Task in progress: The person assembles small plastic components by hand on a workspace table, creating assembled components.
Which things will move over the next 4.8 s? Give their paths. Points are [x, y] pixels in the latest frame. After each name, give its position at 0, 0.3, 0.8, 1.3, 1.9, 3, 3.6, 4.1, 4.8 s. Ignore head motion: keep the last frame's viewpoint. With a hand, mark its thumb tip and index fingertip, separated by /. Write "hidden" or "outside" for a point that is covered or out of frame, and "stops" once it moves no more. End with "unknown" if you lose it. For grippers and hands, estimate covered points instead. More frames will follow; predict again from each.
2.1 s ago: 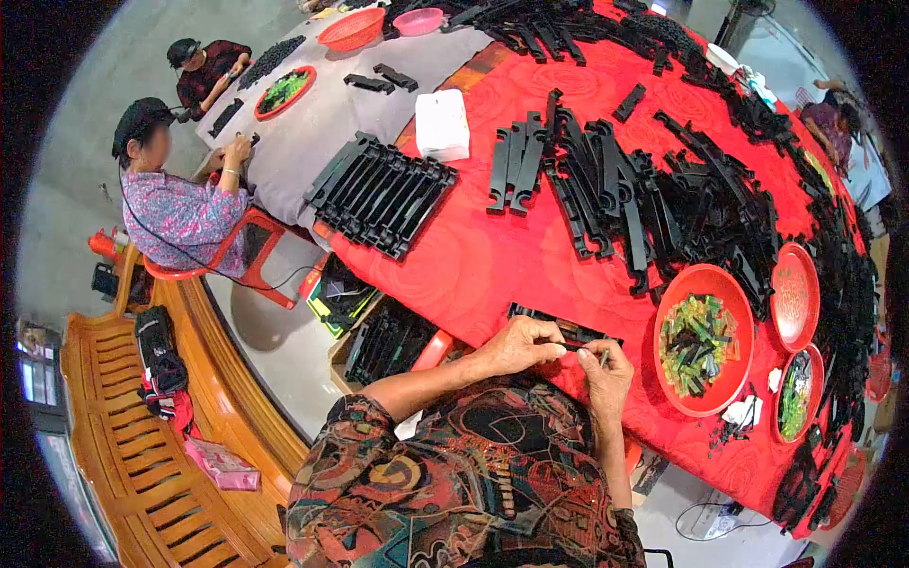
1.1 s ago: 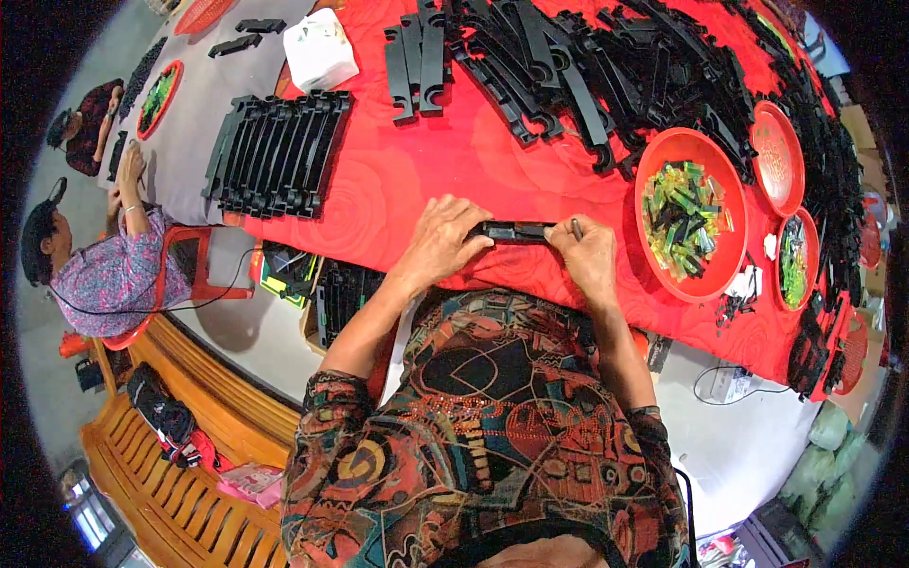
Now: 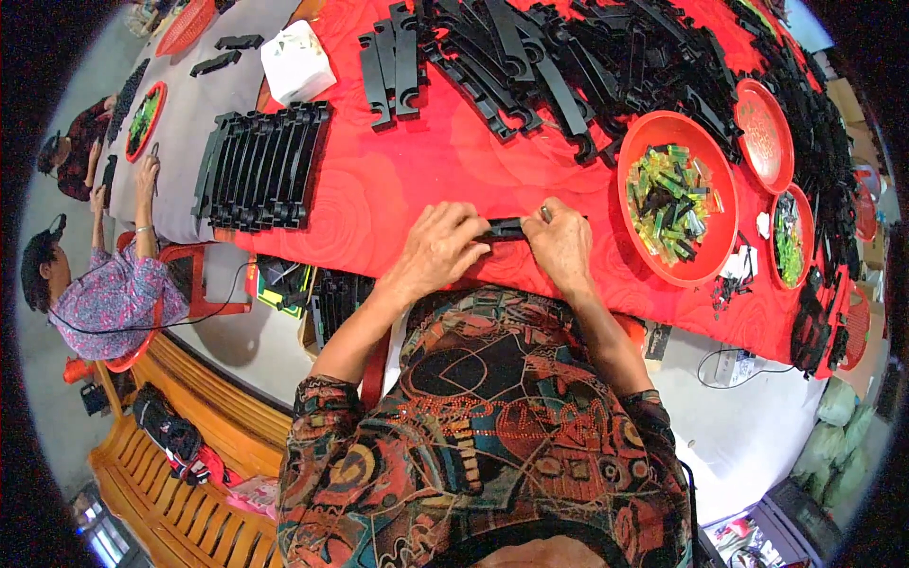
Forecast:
long black plastic housing: [504, 229] [510, 228] [512, 228] [515, 230] [518, 231] [526, 227] [526, 227] [517, 227] [352, 167]
thin metal hand tool: [545, 216] [544, 218] [541, 223] [541, 227] [538, 233] [562, 230] [559, 231] [551, 229] [552, 254]
left hand: [483, 249]/[483, 227] [478, 247]/[498, 227] [476, 243]/[499, 226] [481, 243]/[506, 226] [488, 246]/[511, 230] [484, 243]/[517, 226] [485, 244]/[520, 228] [491, 245]/[524, 227] [355, 200]/[348, 184]
right hand: [528, 218]/[542, 223] [528, 220]/[540, 222] [527, 223]/[541, 225] [527, 226]/[543, 228] [524, 229]/[539, 232] [601, 191]/[578, 178] [588, 194]/[572, 184] [575, 193]/[557, 185] [581, 218]/[569, 214]

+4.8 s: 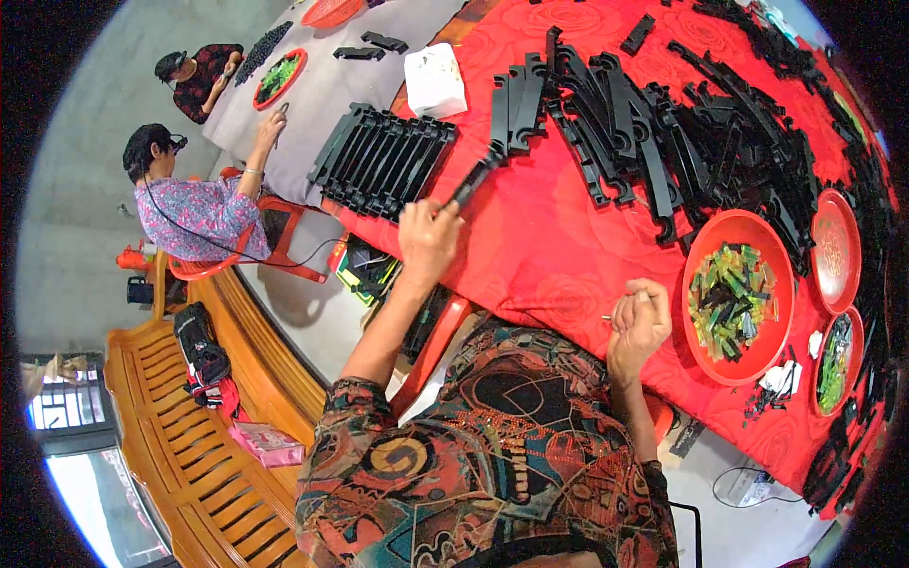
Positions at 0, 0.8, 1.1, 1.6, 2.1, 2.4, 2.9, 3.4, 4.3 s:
long black plastic housing: [463, 192] [417, 172] [427, 172] stops
long black plastic housing: [655, 177] [655, 177] [655, 177] [655, 177] [659, 196] [654, 199] [588, 274] [587, 273] [582, 287]
thin metal hand tool: [611, 318] [593, 333] [671, 340] [654, 360] [640, 368] [682, 382] hidden hidden [660, 319]
left hand: [457, 221]/[455, 205] [412, 197]/[406, 182] [424, 194]/[413, 175] [623, 200]/[649, 194] [650, 193]/[667, 194] [648, 202]/[664, 205] [602, 271]/[602, 261] [564, 280]/[563, 240] [567, 300]/[569, 266]
right hand: [644, 292]/[635, 286] [601, 299]/[594, 295] [659, 311]/[654, 306] [645, 331]/[639, 327] [630, 342]/[625, 339] [673, 349]/[671, 344] [706, 287]/[709, 280] [695, 281]/[704, 269] [640, 293]/[646, 292]

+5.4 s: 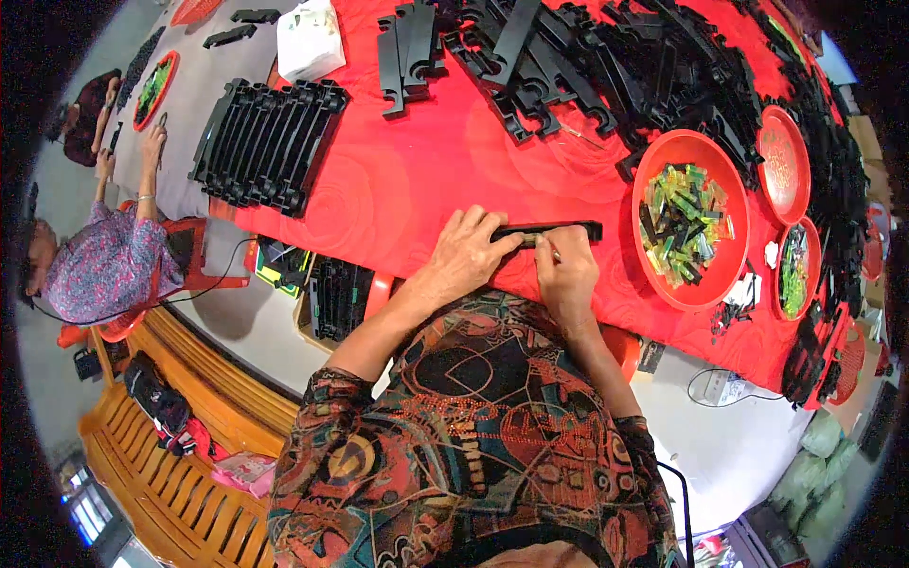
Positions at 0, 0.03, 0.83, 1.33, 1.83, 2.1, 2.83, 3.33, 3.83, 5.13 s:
thin metal hand tool: [555, 256] [554, 256] hidden hidden hidden hidden [604, 277] [597, 298] [616, 269] [568, 234]
small black plastic strip: hidden hidden hidden hidden hidden hidden [561, 268] [552, 283] [570, 249] [529, 242]
left hand: [501, 251]/[518, 236] [501, 250]/[517, 236] [500, 246]/[511, 238] [497, 244]/[508, 234] [506, 247]/[518, 236] [516, 253]/[524, 231] [550, 263]/[546, 266] [536, 267]/[530, 287] [500, 257]/[495, 246] [505, 252]/[497, 232]
right hand: [546, 239]/[548, 239] [545, 239]/[548, 240] [541, 251]/[539, 238] [639, 226]/[644, 220] [651, 219]/[657, 217] [659, 212]/[662, 216] [572, 272]/[581, 268] [566, 287]/[574, 275] [584, 252]/[587, 253] [549, 235]/[565, 243]

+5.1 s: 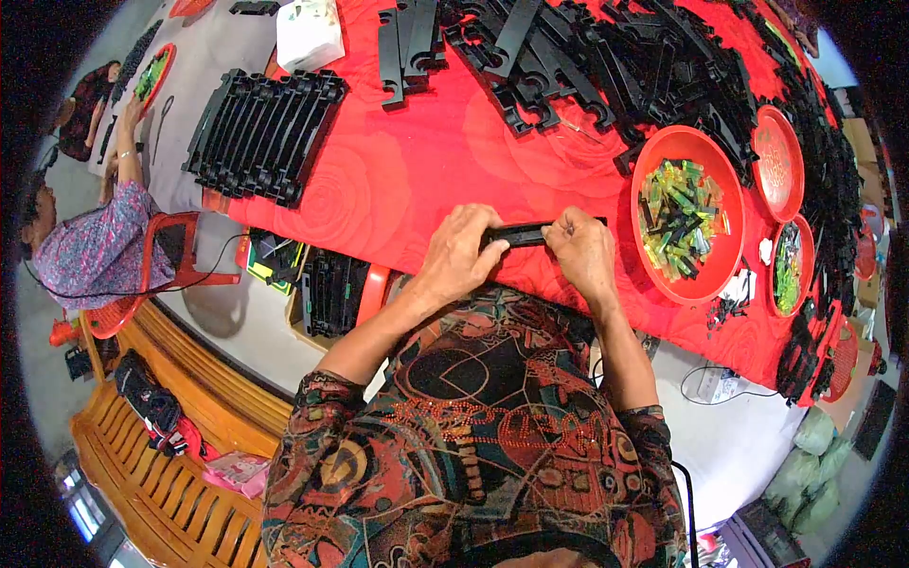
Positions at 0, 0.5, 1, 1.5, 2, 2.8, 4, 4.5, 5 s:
thin metal hand tool: [565, 229] [557, 232] [555, 236] [555, 237] [603, 249] [576, 244] [574, 246] stops
left hand: [503, 245]/[495, 225] [522, 234]/[505, 215] [519, 238]/[500, 217] [520, 235]/[499, 215] [520, 235]/[498, 218] [523, 237]/[500, 216] [535, 233]/[510, 212] [532, 235]/[511, 218] [540, 228]/[515, 211]
right hand: [547, 229]/[562, 238] [543, 231]/[558, 235] [541, 232]/[555, 234] [540, 231]/[551, 233] [583, 229]/[578, 225] [602, 211]/[590, 205] [602, 212]/[589, 213] [596, 212]/[586, 215] [595, 208]/[580, 210]

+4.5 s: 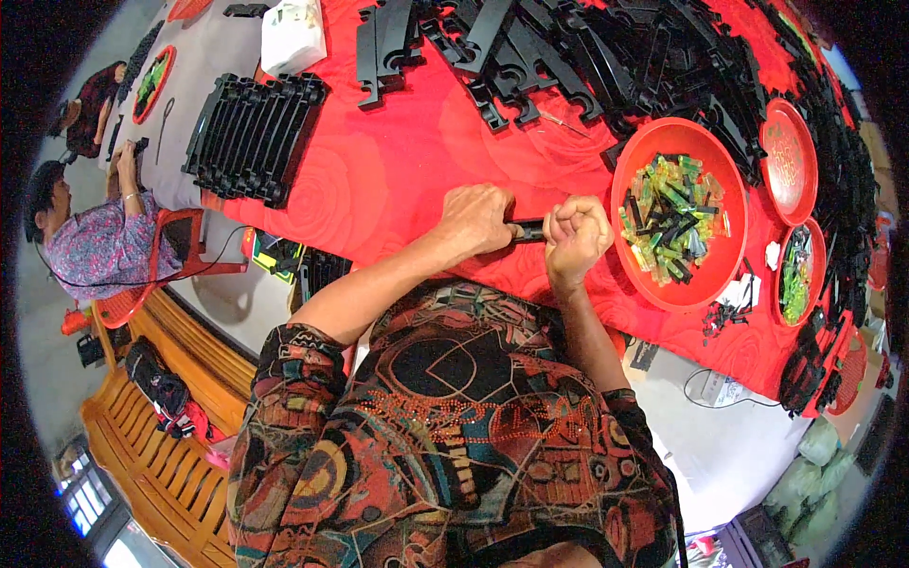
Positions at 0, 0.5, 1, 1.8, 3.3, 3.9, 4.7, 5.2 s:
thin metal hand tool: [551, 241] [550, 240] [580, 267] [560, 259] [560, 251] [595, 292] [548, 248] [545, 244]
left hand: [516, 232]/[495, 215] [525, 225]/[501, 207] [522, 223]/[507, 206] [517, 232]/[497, 216] [518, 230]/[496, 217] [492, 259]/[503, 238] [495, 248]/[510, 236] [494, 247]/[509, 236]
right hand: [579, 210]/[568, 213] [579, 206]/[562, 208] [575, 247]/[581, 227] [555, 247]/[577, 237] [552, 243]/[578, 231] [578, 263]/[596, 247] [587, 209]/[577, 198] [579, 205]/[567, 195]

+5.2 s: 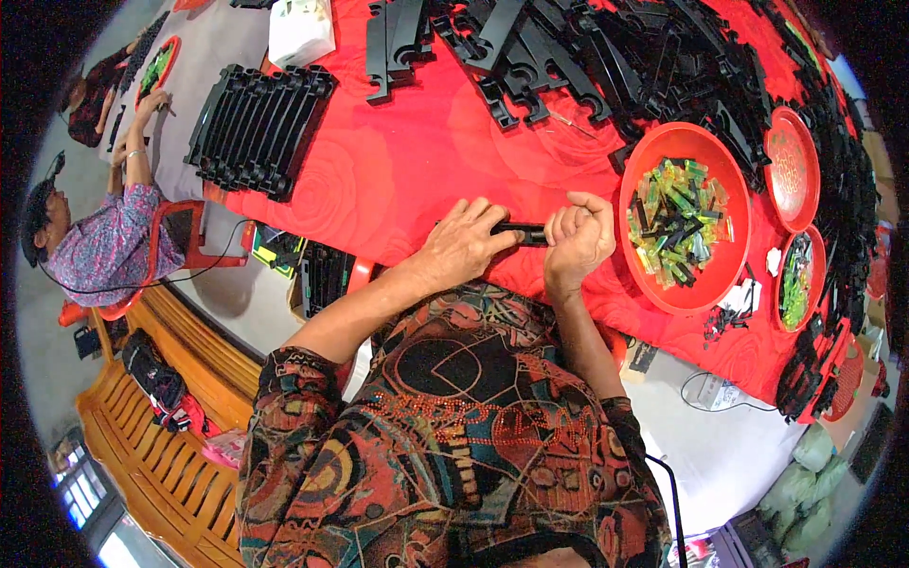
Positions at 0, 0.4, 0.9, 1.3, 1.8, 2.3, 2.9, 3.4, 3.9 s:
long black plastic housing: [517, 234] [511, 236] [479, 217] [317, 143] [310, 139] [314, 148] stops
long black plastic housing: [403, 34] [403, 34] [403, 34] [403, 34] [403, 34] [403, 34] [373, 85] [510, 207] [519, 214]
thin metal hand tool: [551, 244] [544, 243] [580, 251] [549, 266] [534, 272] [537, 279] [572, 271] hidden hidden
left hand: [499, 247]/[515, 236] [498, 246]/[512, 235] [460, 232]/[459, 221] [321, 173]/[313, 168] [304, 167]/[296, 158] [392, 96]/[356, 95] [361, 149]/[362, 148] [447, 212]/[453, 188] [468, 219]/[480, 191]
right hand: [586, 207]/[575, 196] [571, 203]/[560, 194] [620, 227]/[617, 214] [575, 225]/[572, 218] [554, 230]/[549, 224] [548, 241]/[543, 236] [558, 251]/[555, 246] [666, 244]/[675, 248] [671, 244]/[684, 237]

